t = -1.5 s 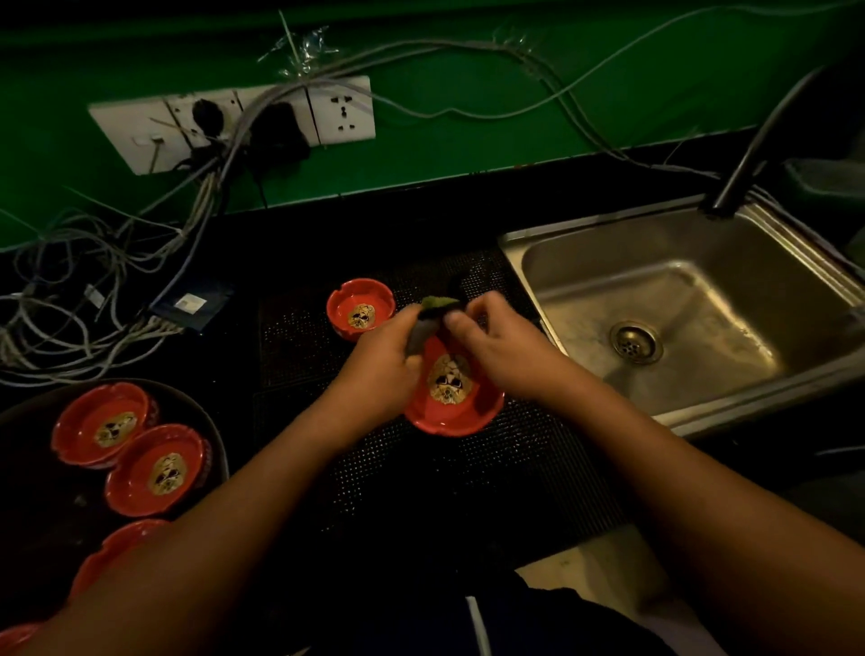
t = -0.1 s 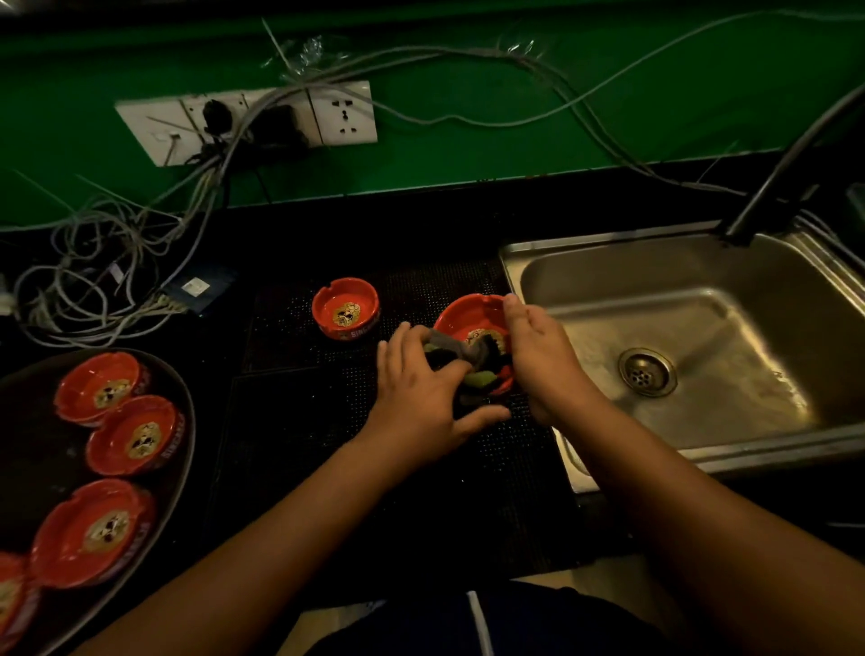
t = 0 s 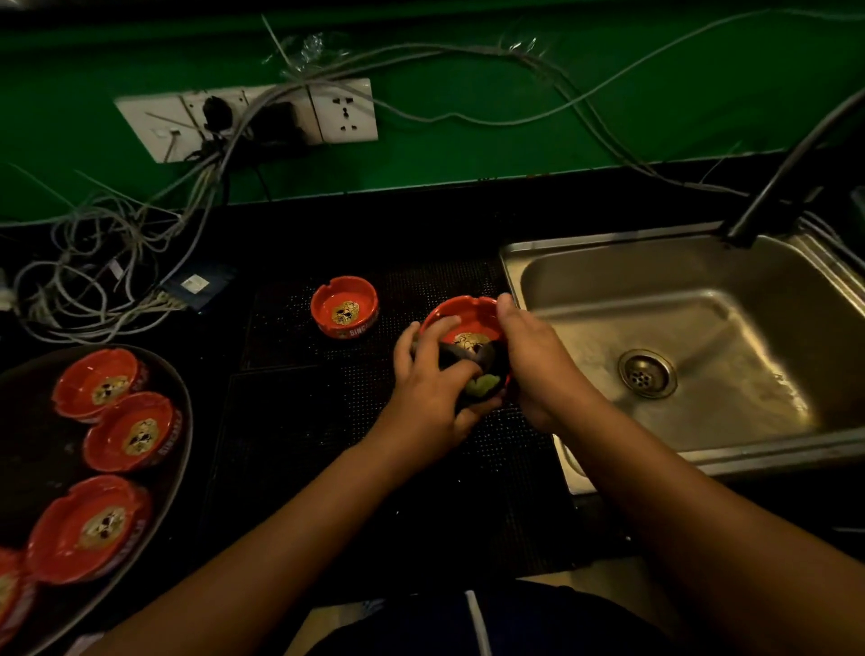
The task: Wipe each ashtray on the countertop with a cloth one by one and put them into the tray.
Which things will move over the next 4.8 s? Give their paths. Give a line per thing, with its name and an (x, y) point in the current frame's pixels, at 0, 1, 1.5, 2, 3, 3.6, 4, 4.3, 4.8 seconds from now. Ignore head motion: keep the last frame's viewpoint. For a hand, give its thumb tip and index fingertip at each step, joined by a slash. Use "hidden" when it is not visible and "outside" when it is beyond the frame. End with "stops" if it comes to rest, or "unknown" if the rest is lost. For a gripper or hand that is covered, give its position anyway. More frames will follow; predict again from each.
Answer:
red ashtray: (466, 341) (434, 329) (420, 370) (441, 322) (342, 338) (336, 355) (326, 366) (313, 376) (305, 384)
gray and green cloth: (470, 369) (411, 406) (356, 417) (396, 308) (328, 307) (359, 434) (359, 449) (396, 360) (333, 356)
left hand: (496, 401)/(482, 368) (403, 313)/(426, 320) (382, 311)/(403, 345) (416, 327)/(403, 277) (309, 280)/(373, 313) (319, 362)/(342, 350) (306, 339)/(326, 336) (294, 344)/(324, 349) (294, 327)/(352, 352)
right hand: (504, 290)/(476, 317) (460, 304)/(430, 324) (415, 375)/(415, 326) (460, 294)/(445, 306) (321, 352)/(335, 368) (422, 341)/(399, 351) (380, 396)/(357, 396) (388, 360)/(402, 323) (314, 382)/(321, 348)

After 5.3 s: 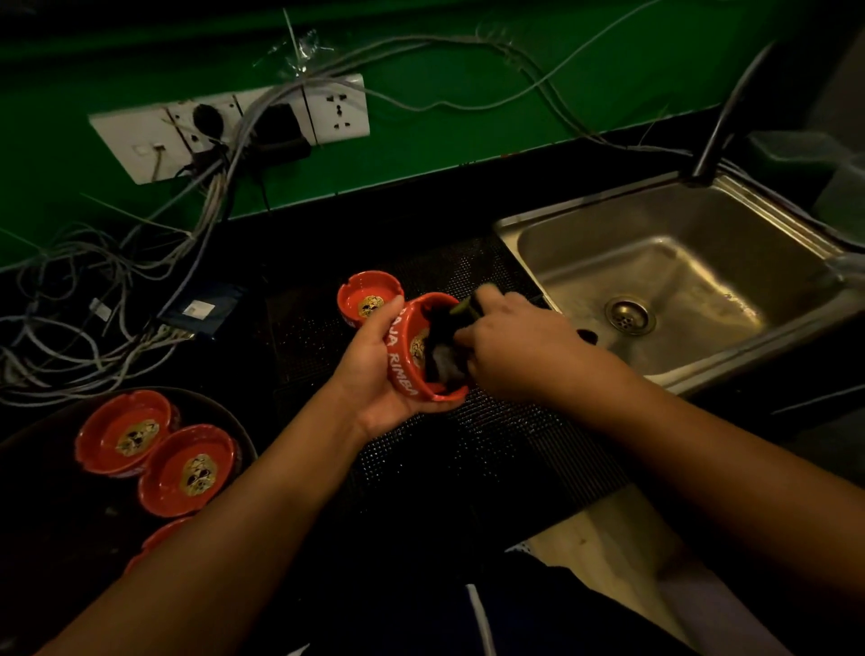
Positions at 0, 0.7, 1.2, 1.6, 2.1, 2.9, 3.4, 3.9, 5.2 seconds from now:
red ashtray: (430, 349) (422, 326) (416, 330) (428, 317) (429, 349) (487, 366) (476, 332) (470, 345) (484, 358)
gray and green cloth: (453, 341) (443, 305) (436, 292) (468, 408) (448, 288) (502, 296) (482, 411) (500, 280) (503, 297)
left hand: (401, 301)/(453, 315) (390, 281)/(455, 285) (396, 276)/(461, 289) (397, 272)/(428, 266) (427, 304)/(456, 315) (484, 305)/(483, 296) (441, 286)/(442, 271) (461, 285)/(465, 274) (461, 326)/(469, 316)
right hand: (460, 354)/(451, 341) (449, 339)/(424, 314) (422, 330)/(416, 312) (417, 345)/(435, 378) (435, 331)/(426, 272) (491, 315)/(475, 311) (469, 354)/(459, 376) (467, 308)/(469, 297) (513, 266)/(458, 312)

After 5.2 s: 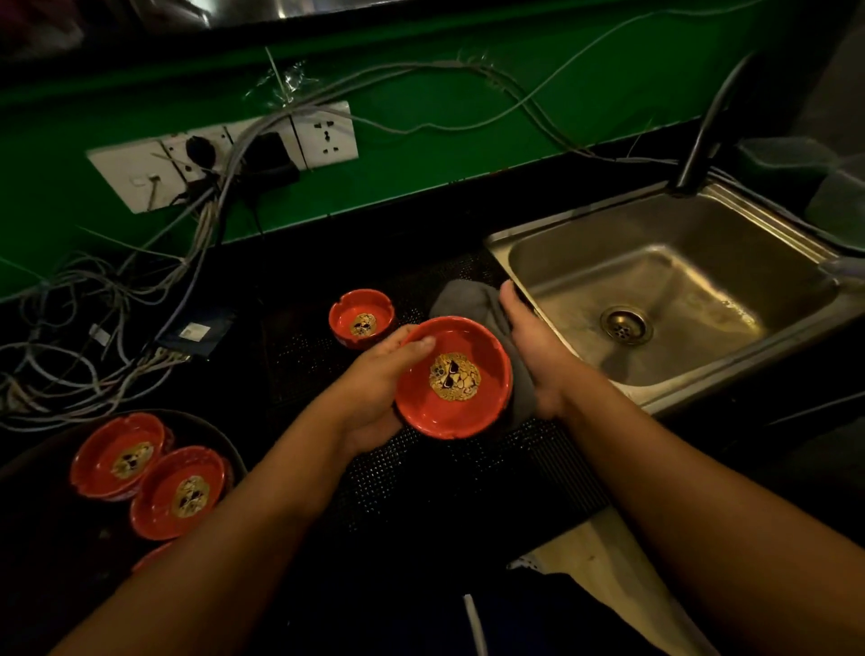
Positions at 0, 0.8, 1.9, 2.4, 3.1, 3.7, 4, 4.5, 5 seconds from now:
red ashtray: (453, 377) (426, 359) outside outside outside stops
red ashtray: (361, 319) (361, 319) (361, 319) (361, 319) (361, 319) (362, 319) (379, 318) (390, 318) (384, 321)
gray and green cloth: (484, 314) (378, 403) outside outside (271, 393) (480, 325) (495, 316) (504, 327) (496, 335)
left hand: (439, 344)/(449, 334) (346, 351)/(375, 360) outside outside (239, 351)/(251, 350) (359, 329)/(322, 330) (359, 325)/(343, 314) (372, 346)/(369, 310) (361, 328)/(350, 302)
right hand: (492, 283)/(442, 329) (447, 339)/(444, 327) outside outside (275, 352)/(257, 384) (479, 304)/(468, 318) (496, 295)/(481, 309) (501, 303)/(488, 315) (506, 310)/(476, 315)

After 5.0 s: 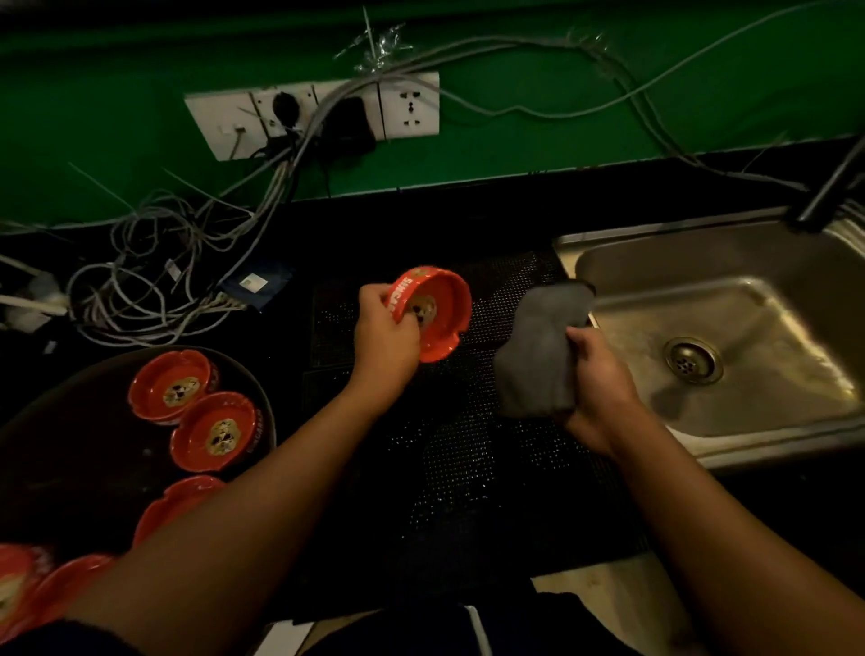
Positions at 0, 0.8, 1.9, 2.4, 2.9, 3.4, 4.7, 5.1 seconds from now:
red ashtray: (428, 314) (401, 368) (413, 377) (408, 356) (425, 347) (419, 362) (469, 387) (476, 385)
gray and green cloth: (542, 352) (405, 363) (419, 355) (435, 324) (462, 401) (443, 395) (444, 396) (478, 386)
left hand: (404, 317)/(398, 288) (367, 325)/(434, 342) (403, 318)/(457, 345) (397, 309)/(447, 325) (412, 301)/(452, 312) (404, 315)/(448, 329) (437, 370)/(445, 349) (479, 450)/(511, 386)
right hand: (559, 328)/(525, 326) (402, 406)/(382, 372) (422, 352)/(416, 333) (438, 370)/(437, 322) (412, 369)/(408, 387) (424, 384)/(419, 395) (475, 379)/(458, 380) (537, 353)/(463, 359)

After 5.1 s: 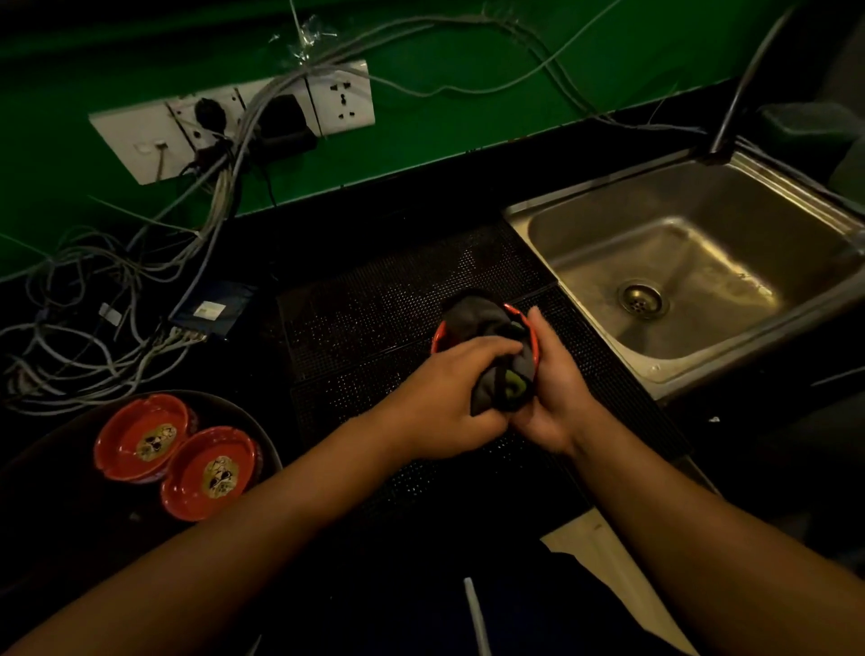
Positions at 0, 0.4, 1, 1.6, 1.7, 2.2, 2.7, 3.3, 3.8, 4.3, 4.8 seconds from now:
red ashtray: (487, 349) (512, 355) (500, 364) (485, 346) (487, 343) (496, 324) (477, 364) (457, 377) (457, 356) (477, 390) (518, 346)
gray and green cloth: (489, 349) (479, 345) (484, 366) (419, 348) (416, 348) (431, 316) (413, 336) (411, 330) (397, 332) (484, 328) (488, 327)
left hand: (506, 409)/(521, 342) (505, 399)/(507, 327) (511, 374)/(511, 344) (449, 327)/(474, 326) (446, 326)/(474, 323) (447, 307)/(455, 297) (444, 341)/(450, 324) (438, 347)/(456, 320) (424, 334)/(433, 319) (503, 339)/(501, 303) (514, 340)/(495, 295)
right hand: (533, 308)/(464, 330) (531, 309)/(474, 324) (512, 321)/(490, 302) (521, 297)/(504, 293) (515, 309)/(474, 334) (508, 309)/(493, 310) (512, 290)/(464, 336) (460, 356)/(448, 359) (464, 335)/(465, 338) (497, 330)/(454, 330) (534, 314)/(487, 318)

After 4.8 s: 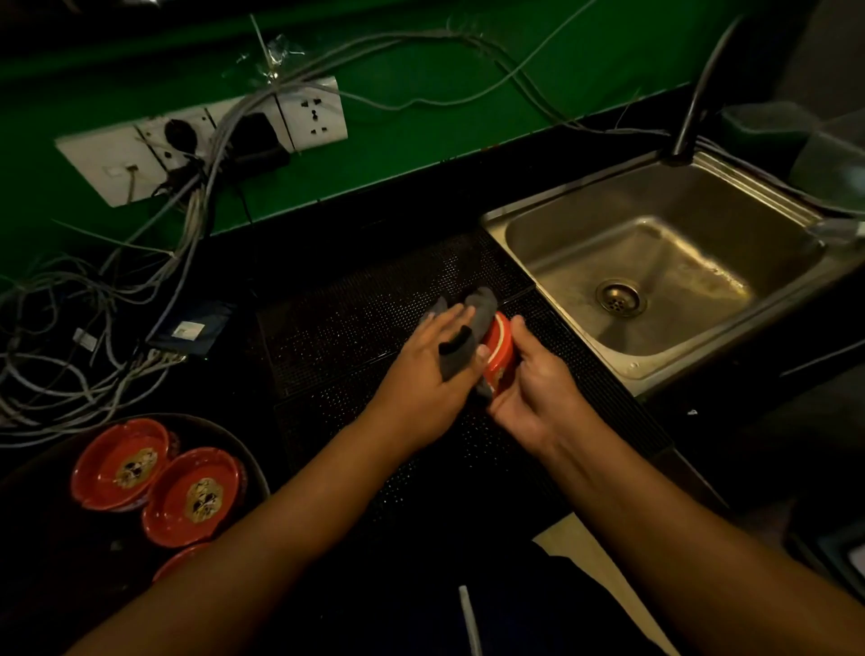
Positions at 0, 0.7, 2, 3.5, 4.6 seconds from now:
red ashtray: (496, 352) (503, 345) (467, 345) (454, 380) (473, 363)
gray and green cloth: (465, 334) (473, 342) (427, 394) (454, 390) (543, 369)
left hand: (489, 346)/(470, 302) (502, 352)/(482, 331) (376, 313)/(413, 333) (432, 338)/(465, 353) (451, 346)/(454, 344)
right hand: (510, 319)/(465, 325) (526, 314)/(493, 323) (493, 323)/(475, 326) (453, 398)/(438, 390) (537, 376)/(534, 358)

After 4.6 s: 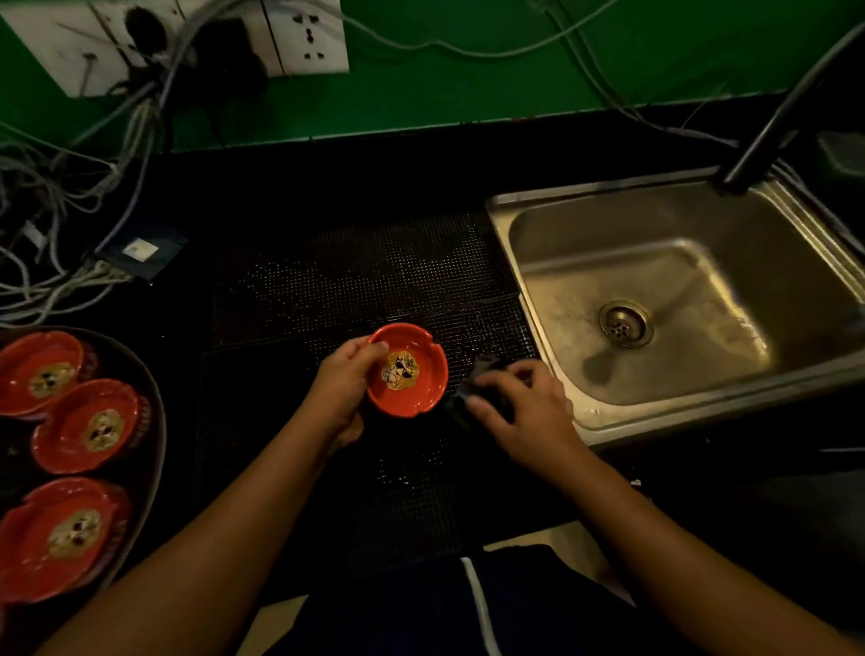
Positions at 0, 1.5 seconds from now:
red ashtray: (404, 369) outside
left hand: (385, 344)/(391, 343) outside
right hand: (470, 402)/(477, 379) outside

